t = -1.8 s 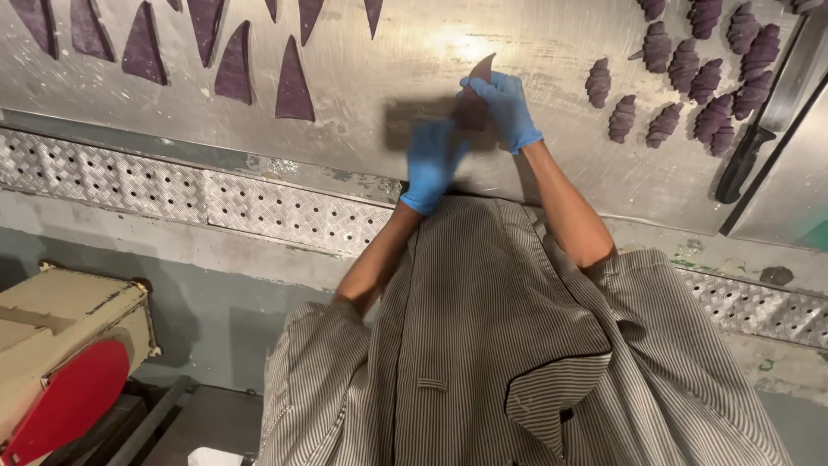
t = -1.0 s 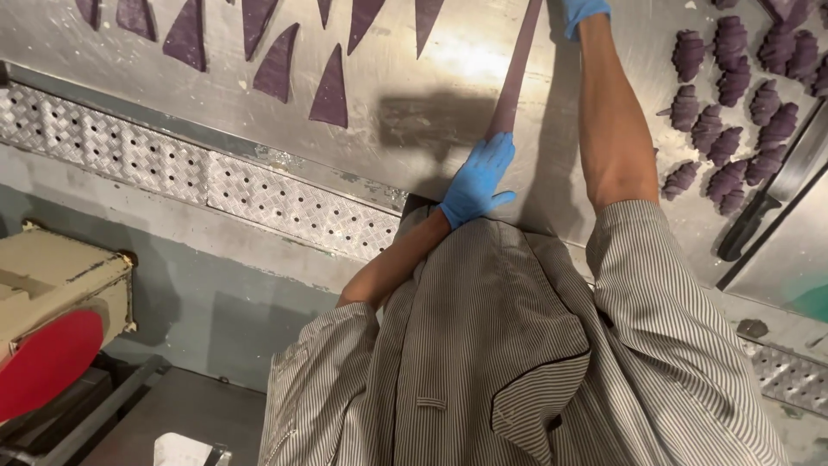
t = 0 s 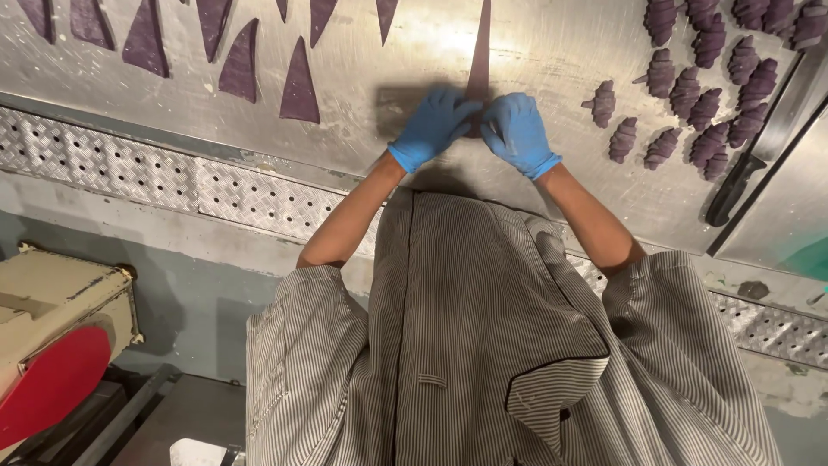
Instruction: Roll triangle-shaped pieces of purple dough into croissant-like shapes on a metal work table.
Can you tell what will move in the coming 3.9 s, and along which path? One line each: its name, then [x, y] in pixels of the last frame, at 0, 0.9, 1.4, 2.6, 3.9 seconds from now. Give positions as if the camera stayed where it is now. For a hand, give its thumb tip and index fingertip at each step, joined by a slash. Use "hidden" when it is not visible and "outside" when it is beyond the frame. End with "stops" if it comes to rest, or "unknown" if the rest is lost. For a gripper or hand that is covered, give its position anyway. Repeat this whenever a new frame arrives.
purple dough piece: [479, 75] [480, 84] [479, 86] [483, 53] [539, 131]
left hand: [470, 127]/[476, 104] [473, 128]/[464, 119] [467, 130]/[467, 117] [483, 91]/[484, 50] [530, 135]/[540, 104]
right hand: [484, 128]/[488, 119] [479, 130]/[490, 126] [482, 124]/[482, 112] [487, 79]/[490, 56] [536, 140]/[546, 79]

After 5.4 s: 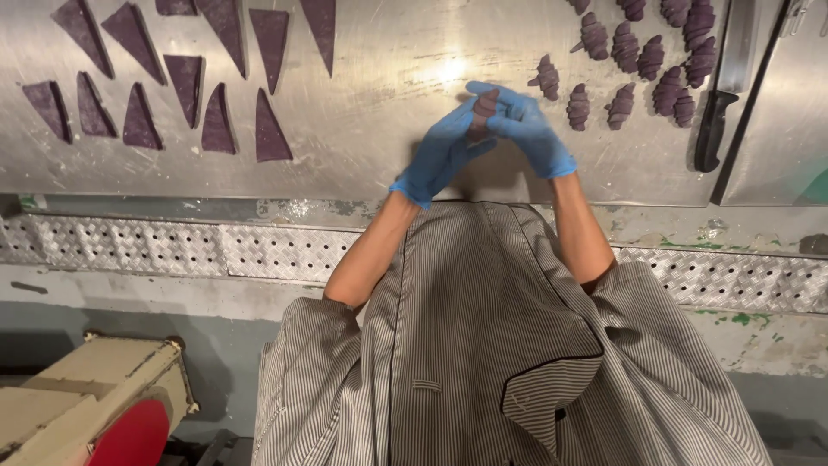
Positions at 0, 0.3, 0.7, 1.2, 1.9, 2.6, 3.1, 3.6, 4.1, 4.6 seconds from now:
purple dough piece: [483, 113] [515, 63] [531, 17] [543, 16] [559, 13] stops
purple dough piece: [321, 28] [321, 28] [321, 28] [322, 44] [391, 18] [365, 75] [312, 41] [403, 91] [406, 119] [404, 88]
purple dough piece: hidden hidden hidden [321, 44] [391, 17] [368, 70] outside [437, 1] stops
left hand: [466, 117]/[488, 105] [480, 86]/[484, 74] [416, 72]/[402, 50] [319, 33]/[321, 21] [396, 28]/[399, 24] [358, 63]/[365, 53] [307, 53]/[317, 30] [386, 101]/[398, 91] [438, 178]/[424, 150] [451, 174]/[427, 131]
right hand: [486, 118]/[469, 85] [512, 60]/[511, 72] [507, 35]/[547, 23] [456, 137]/[465, 119] [403, 31]/[385, 50] [382, 72]/[378, 81] outside [441, 82]/[417, 86] [404, 98]/[396, 102] [405, 35]/[406, 37]

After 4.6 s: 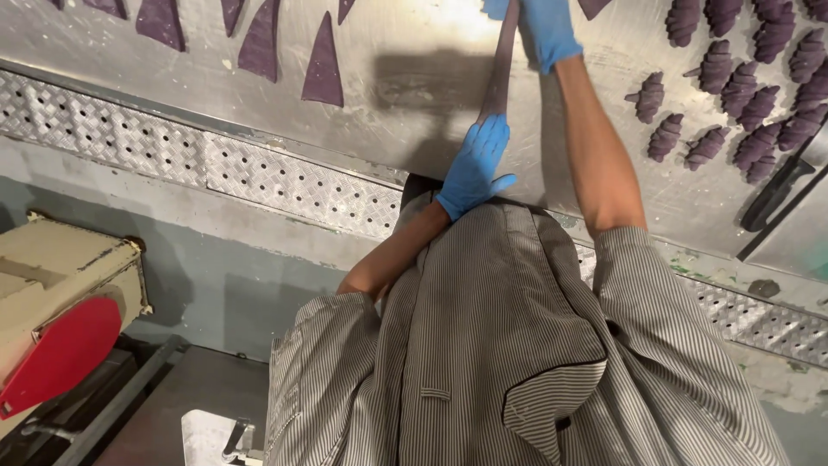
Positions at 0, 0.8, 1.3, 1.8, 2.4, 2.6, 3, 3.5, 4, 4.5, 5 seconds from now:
purple dough piece: [499, 71] [497, 90] [497, 84] [497, 91] [498, 91] [500, 88] [499, 85] [499, 74] [501, 53] [510, 28] [540, 63]
left hand: [517, 181]/[506, 127] [466, 144]/[476, 121] [478, 121]/[482, 113] [468, 128]/[479, 115] [478, 128]/[488, 116] [488, 121]/[487, 107] [488, 123]/[488, 107] [487, 106]/[487, 89] [495, 86]/[497, 62] [509, 52]/[519, 22] [523, 76]/[536, 70]
right hand: [512, 2]/[512, 3] [507, 147]/[507, 121] [501, 124]/[505, 116] [504, 141]/[506, 127] [494, 132]/[501, 125] [494, 122]/[508, 118] [496, 122]/[499, 113] [495, 105]/[499, 92] [498, 85]/[503, 62] [510, 57]/[524, 22] [536, 89]/[540, 25]

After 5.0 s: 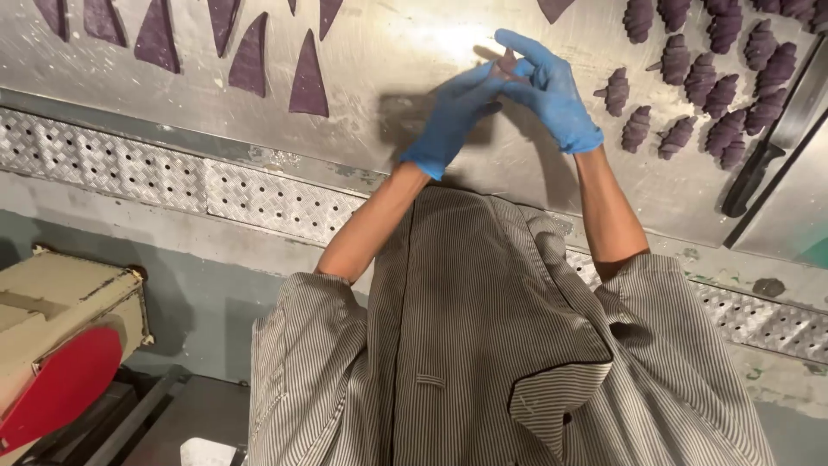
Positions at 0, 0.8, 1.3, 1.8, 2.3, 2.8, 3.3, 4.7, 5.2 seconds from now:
purple dough piece: [505, 67] [538, 102] [548, 98] [571, 93] [606, 74] [592, 46] stops
purple dough piece: [554, 8] [554, 8] [554, 8] [554, 8] [554, 8] outside [488, 122] [477, 80] [480, 90]
left hand: [491, 80]/[504, 75] [535, 119]/[543, 89] [542, 115]/[548, 87] [554, 99]/[572, 84] [565, 53]/[570, 30] [571, 16]/[563, 17] [469, 148]/[468, 140] [492, 175]/[490, 126] [447, 135]/[464, 123]
right hand: [502, 90]/[500, 32] [555, 115]/[561, 54] [567, 118]/[574, 59] [584, 111]/[592, 54] [604, 78]/[607, 87] [570, 65]/[601, 53] [494, 99]/[476, 106] unknown

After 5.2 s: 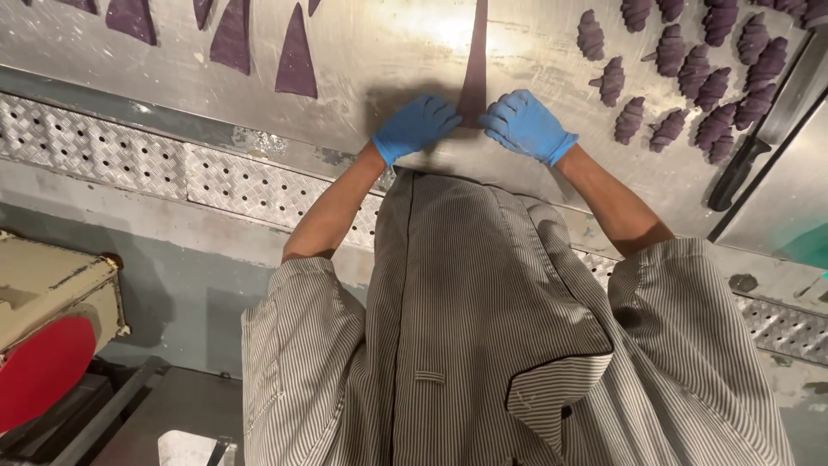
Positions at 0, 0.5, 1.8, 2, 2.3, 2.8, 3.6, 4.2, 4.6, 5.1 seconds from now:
purple dough piece: [475, 78] [475, 73] [478, 69] [478, 69] [476, 67] [478, 61] [480, 43] [481, 22] [486, 17] [501, 61]
left hand: [440, 123]/[457, 111] [467, 110]/[468, 92] [471, 102]/[465, 93] [471, 97]/[467, 86] [470, 106]/[464, 91] [472, 98]/[469, 81] [475, 79]/[472, 54] [480, 59]/[484, 22] [473, 27]/[479, 22] [489, 79]/[494, 53]
right hand: [489, 130]/[484, 114] [477, 114]/[481, 103] [477, 106]/[484, 99] [476, 110]/[482, 98] [480, 101]/[479, 87] [479, 97]/[479, 80] [480, 78]/[483, 54] [481, 52]/[485, 27] [483, 51]/outside [506, 77]/[508, 11]

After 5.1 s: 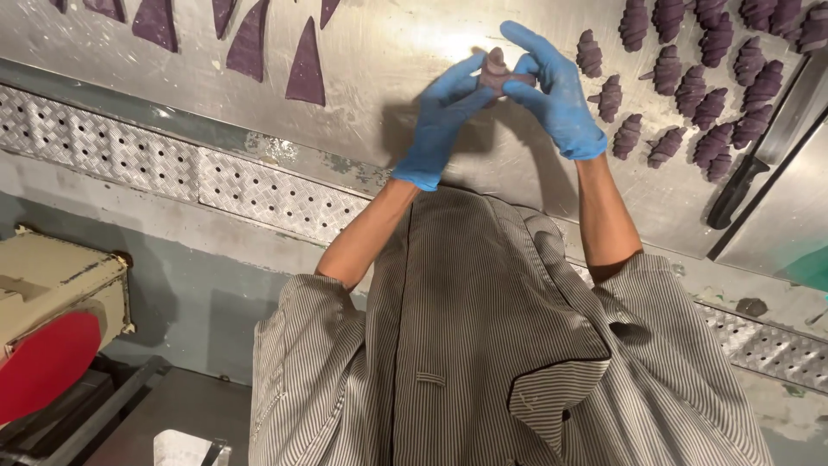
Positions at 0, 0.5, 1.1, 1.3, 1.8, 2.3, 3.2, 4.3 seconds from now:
purple dough piece: [497, 75] [516, 92] [536, 102] [541, 96] [547, 103] [553, 25] [583, 51] [583, 51]
purple dough piece: [329, 10] [329, 10] [329, 10] [329, 10] [329, 10] [329, 10] outside [413, 95]
left hand: [486, 92]/[492, 68] [513, 111]/[521, 84] [526, 115]/[530, 84] [533, 111]/[539, 80] [525, 103]/[550, 99] [415, 66]/[417, 42] outside [408, 147]/[420, 124]
right hand: [503, 91]/[505, 29] [528, 113]/[537, 42] [550, 121]/[562, 60] [555, 119]/[567, 54] [554, 121]/[553, 72] [523, 37]/[542, 39] [373, 87]/[396, 67] [430, 76]/[405, 85]

